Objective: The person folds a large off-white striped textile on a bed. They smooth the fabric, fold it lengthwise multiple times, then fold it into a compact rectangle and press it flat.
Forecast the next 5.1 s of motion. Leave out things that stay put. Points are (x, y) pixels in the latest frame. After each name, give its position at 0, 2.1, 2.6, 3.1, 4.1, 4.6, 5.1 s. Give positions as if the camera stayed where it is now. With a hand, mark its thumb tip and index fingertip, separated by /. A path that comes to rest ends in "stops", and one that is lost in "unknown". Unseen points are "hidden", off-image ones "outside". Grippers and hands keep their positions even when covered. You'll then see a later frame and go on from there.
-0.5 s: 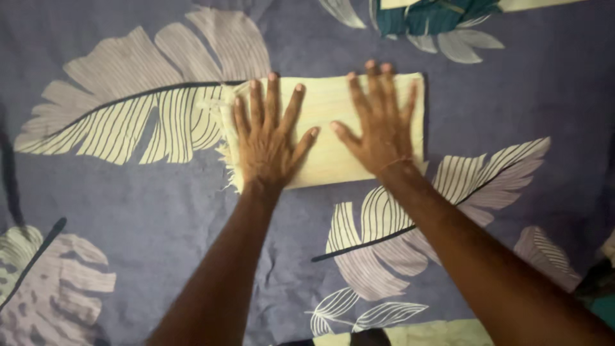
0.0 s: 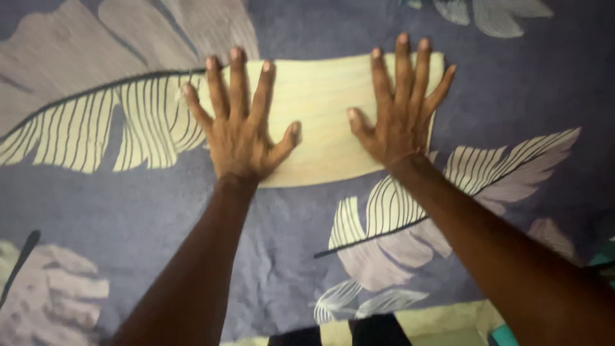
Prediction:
left hand: (302, 122)/(268, 65) (301, 111)/(274, 79) (309, 128)/(281, 81) (310, 129)/(279, 81) (289, 98)/(250, 45) (274, 170)/(227, 107) (250, 183)/(218, 115)
right hand: (350, 107)/(379, 51) (329, 109)/(366, 63) (310, 128)/(340, 65) (315, 129)/(345, 64) (340, 92)/(373, 26) (360, 135)/(394, 69) (393, 150)/(381, 97)

